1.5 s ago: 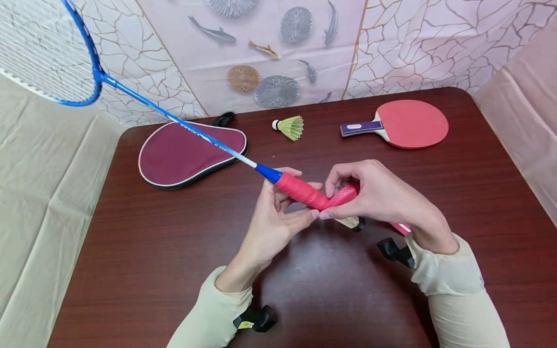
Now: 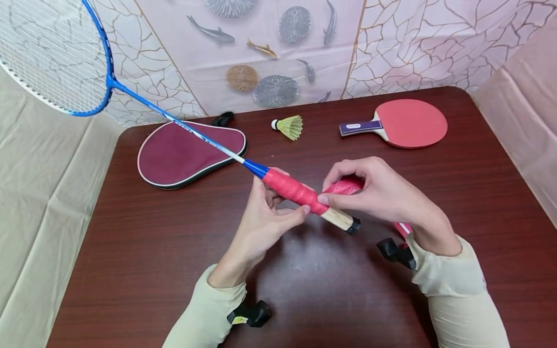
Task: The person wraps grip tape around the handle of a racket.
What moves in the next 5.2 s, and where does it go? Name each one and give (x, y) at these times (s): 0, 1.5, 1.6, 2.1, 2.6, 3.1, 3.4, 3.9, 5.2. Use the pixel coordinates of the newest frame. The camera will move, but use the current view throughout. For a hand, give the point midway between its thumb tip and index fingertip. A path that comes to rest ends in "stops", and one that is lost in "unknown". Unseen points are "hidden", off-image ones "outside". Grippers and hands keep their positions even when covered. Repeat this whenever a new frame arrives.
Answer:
blue badminton racket: (195, 132) (181, 151) (183, 151) (179, 154) (166, 157) (171, 156) (176, 153) (180, 142) (183, 145)
right hand: (329, 199) (326, 207) (327, 209) (337, 210) (334, 205) (327, 199) (332, 202) stops

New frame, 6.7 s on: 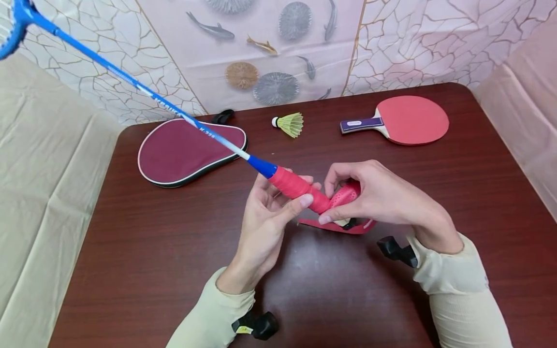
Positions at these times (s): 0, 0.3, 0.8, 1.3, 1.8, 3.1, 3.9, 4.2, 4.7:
blue badminton racket: (181, 113) (188, 110) (182, 122) (181, 123) (178, 105) (185, 126) (183, 130) (176, 153) (185, 145)
red grip tape: (344, 196) (341, 193) (341, 194) (344, 185) (344, 186) (350, 188) (349, 187) (351, 186) (351, 193)
left hand: (306, 182) (310, 183) (306, 182) (303, 180) (302, 176) (303, 181) (307, 183) (317, 187) (320, 194)
right hand: (330, 208) (330, 204) (331, 204) (332, 198) (329, 201) (338, 200) (336, 198) (340, 199) (341, 206)

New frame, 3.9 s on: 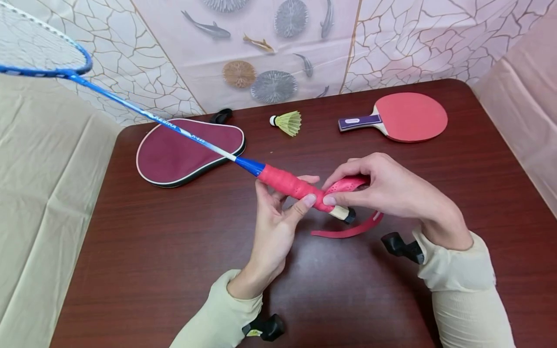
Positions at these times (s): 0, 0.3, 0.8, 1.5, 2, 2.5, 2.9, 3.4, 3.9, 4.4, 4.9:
blue badminton racket: (178, 130) (171, 152) (181, 144) (176, 147) (167, 154) (165, 143) (175, 125) (164, 143) (162, 162) (169, 160) (174, 155)
red grip tape: (346, 186) (348, 184) (347, 191) (358, 180) (352, 186) (350, 190) (355, 188) (359, 185) (346, 193) (348, 192) (357, 177)
left hand: (304, 182) (314, 185) (316, 192) (311, 191) (313, 196) (311, 193) (301, 181) (297, 181) (308, 186) stops
right hand: (333, 196) (337, 198) (338, 205) (344, 194) (337, 199) (337, 206) (340, 203) (344, 197) (336, 203) (341, 204) (342, 193)

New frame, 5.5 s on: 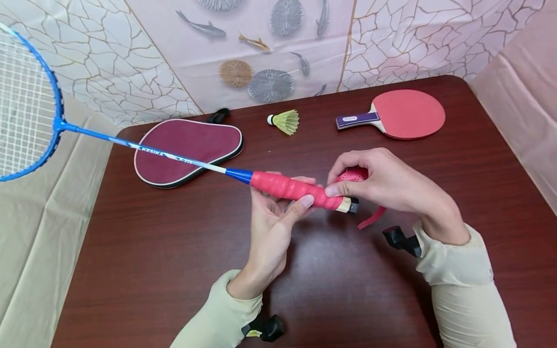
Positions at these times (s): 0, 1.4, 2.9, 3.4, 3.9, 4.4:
blue badminton racket: (164, 154) (182, 145) (159, 144) (168, 141) (171, 141) (169, 152)
red grip tape: (350, 178) (347, 206) (352, 186) (354, 194) (365, 201) (350, 207)
left hand: (301, 184) (313, 190) (306, 189) (313, 191) (317, 196) (315, 196)
right hand: (336, 190) (339, 216) (341, 199) (344, 210) (354, 215) (344, 216)

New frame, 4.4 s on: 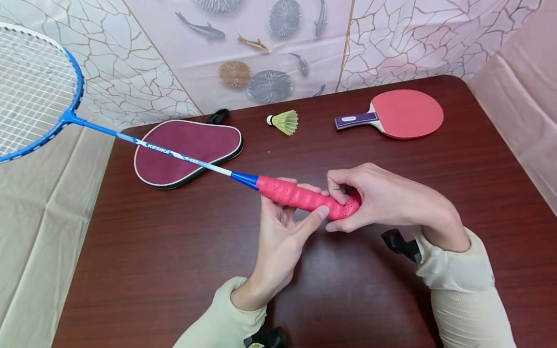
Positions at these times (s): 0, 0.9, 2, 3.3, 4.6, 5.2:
red grip tape: (349, 206) (359, 184) (352, 190) (355, 189) (357, 196) (361, 184)
left hand: (314, 195) (310, 192) (308, 191) stops
right hand: (343, 215) (351, 202) (338, 203) (342, 206) (351, 211) (351, 202)

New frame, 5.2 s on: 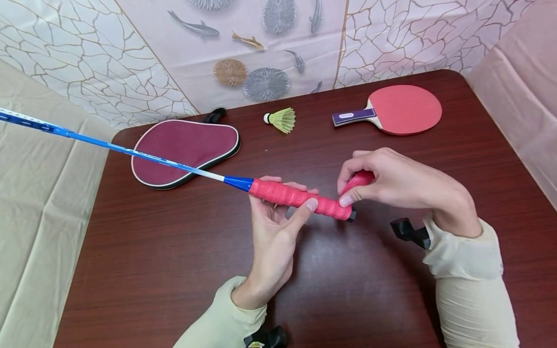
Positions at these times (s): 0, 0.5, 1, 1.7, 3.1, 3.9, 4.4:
blue badminton racket: (160, 160) (160, 150) (176, 139) (168, 138) (175, 155) (174, 153) (180, 137)
red grip tape: (358, 182) (357, 193) (358, 194) (359, 192) (357, 199) stops
right hand: (347, 200) (344, 212) (348, 217) (350, 212) (350, 217) stops

